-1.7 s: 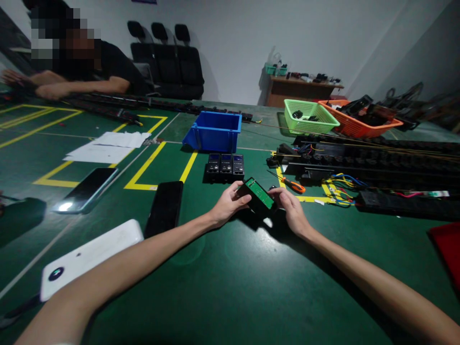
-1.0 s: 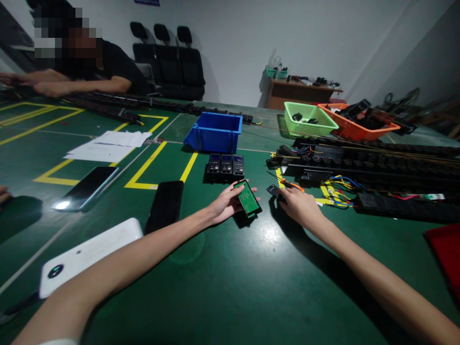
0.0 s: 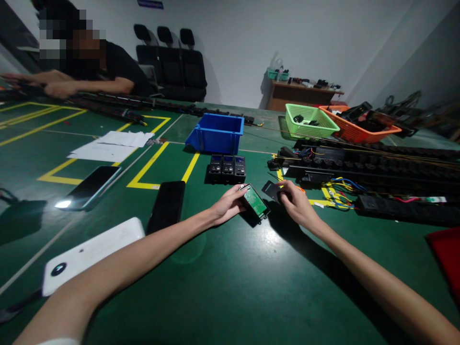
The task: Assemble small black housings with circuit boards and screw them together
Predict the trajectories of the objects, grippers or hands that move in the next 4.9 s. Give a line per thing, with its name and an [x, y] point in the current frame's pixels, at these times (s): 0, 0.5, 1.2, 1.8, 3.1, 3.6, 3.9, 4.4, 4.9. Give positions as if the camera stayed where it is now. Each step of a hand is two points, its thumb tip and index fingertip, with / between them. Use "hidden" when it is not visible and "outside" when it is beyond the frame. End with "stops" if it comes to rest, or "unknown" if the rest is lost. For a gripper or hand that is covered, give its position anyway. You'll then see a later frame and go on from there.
black housing with green circuit board: [254, 203] [261, 208] stops
black housing cover: [272, 191] [270, 195] [266, 204] stops
left hand: [249, 189]/[252, 187] [257, 204]/[254, 192] [260, 213]/[258, 196] stops
right hand: [282, 194]/[276, 186] [267, 205]/[268, 191] [263, 214]/[260, 196] [264, 213]/[261, 201] stops

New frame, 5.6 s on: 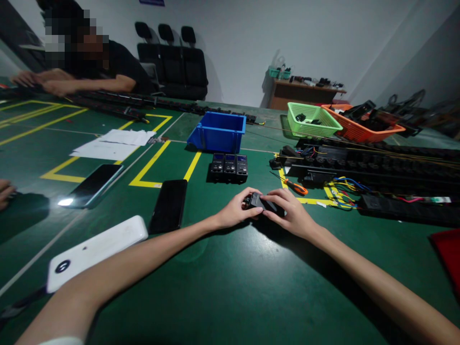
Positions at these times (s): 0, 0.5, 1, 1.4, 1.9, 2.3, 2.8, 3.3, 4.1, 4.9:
black housing with green circuit board: [264, 207] [264, 208] [264, 208] [264, 207] [265, 210] [266, 211] [266, 211] [266, 210] [264, 213] [243, 202]
black housing cover: [267, 203] [267, 204] [266, 203] [266, 204] [268, 205] [269, 205] [269, 205] [269, 205] [269, 208] [247, 203]
orange and black screwdriver: [293, 185] [293, 185] [293, 185] [293, 185] [293, 185] [292, 185] [292, 185] [298, 179] [304, 185] [294, 188]
left hand: [264, 210]/[262, 197] [264, 211]/[262, 197] [264, 211]/[263, 196] [264, 211]/[263, 196] [264, 210]/[263, 197] [264, 210]/[263, 197] [263, 211]/[263, 197] [263, 212]/[262, 196] [262, 213]/[261, 195] [246, 183]/[252, 194]
right hand: [266, 213]/[260, 199] [266, 213]/[261, 200] [266, 214]/[261, 201] [266, 213]/[261, 200] [282, 193]/[278, 187] [290, 191]/[288, 184] [296, 191]/[293, 185] [300, 177]/[301, 174] [317, 171]/[312, 177] [304, 181]/[302, 179]

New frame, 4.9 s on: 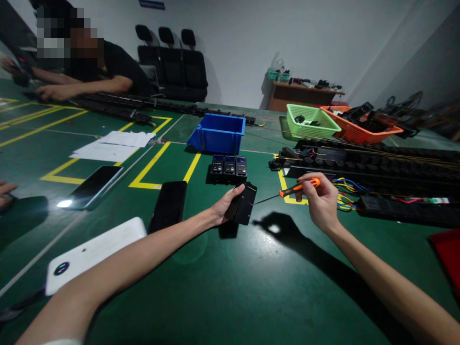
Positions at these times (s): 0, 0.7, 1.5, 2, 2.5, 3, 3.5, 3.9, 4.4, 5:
orange and black screwdriver: [293, 190] [285, 208] [287, 203] [286, 204] [285, 202] [285, 203] [285, 202] [285, 203] [289, 205] [289, 206]
right hand: [302, 182]/[300, 180] [288, 213]/[292, 204] [291, 207]/[295, 199] [289, 210]/[293, 201] [290, 206]/[292, 200] [290, 205]/[292, 200] [291, 205]/[293, 199] [291, 205]/[294, 199] [296, 206]/[297, 202] [293, 207]/[297, 203]

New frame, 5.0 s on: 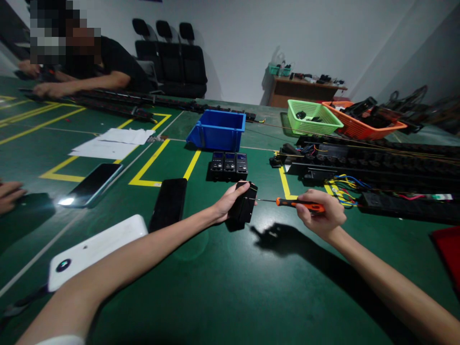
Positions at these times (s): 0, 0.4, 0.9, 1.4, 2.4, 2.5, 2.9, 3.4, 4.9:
orange and black screwdriver: [291, 203] [291, 202] [292, 203] [291, 206] [289, 199] [289, 199] [289, 197] [288, 193] [288, 190]
right hand: [294, 204]/[299, 200] [292, 205]/[298, 202] [290, 204]/[295, 202] [290, 208]/[295, 206] [292, 205]/[298, 197] [294, 207]/[299, 196] [296, 205]/[300, 195] [294, 200]/[297, 191] [292, 192]/[297, 186]

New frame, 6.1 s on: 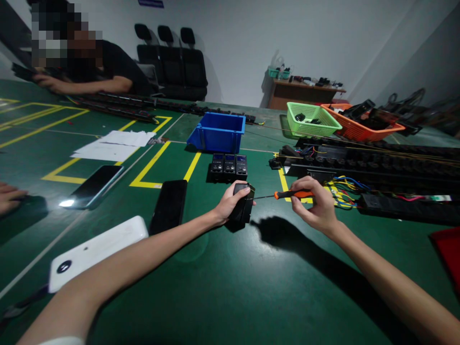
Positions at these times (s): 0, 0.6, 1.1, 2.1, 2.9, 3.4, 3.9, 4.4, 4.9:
orange and black screwdriver: [287, 194] [286, 192] [286, 195] [286, 204] stops
right hand: [290, 200]/[293, 192] [289, 194]/[298, 181] [290, 194]/[295, 190] [289, 210]/[296, 202] [288, 210]/[294, 204] [286, 208]/[290, 206] [289, 211]/[298, 201] [288, 211]/[294, 203] [288, 207]/[292, 205]

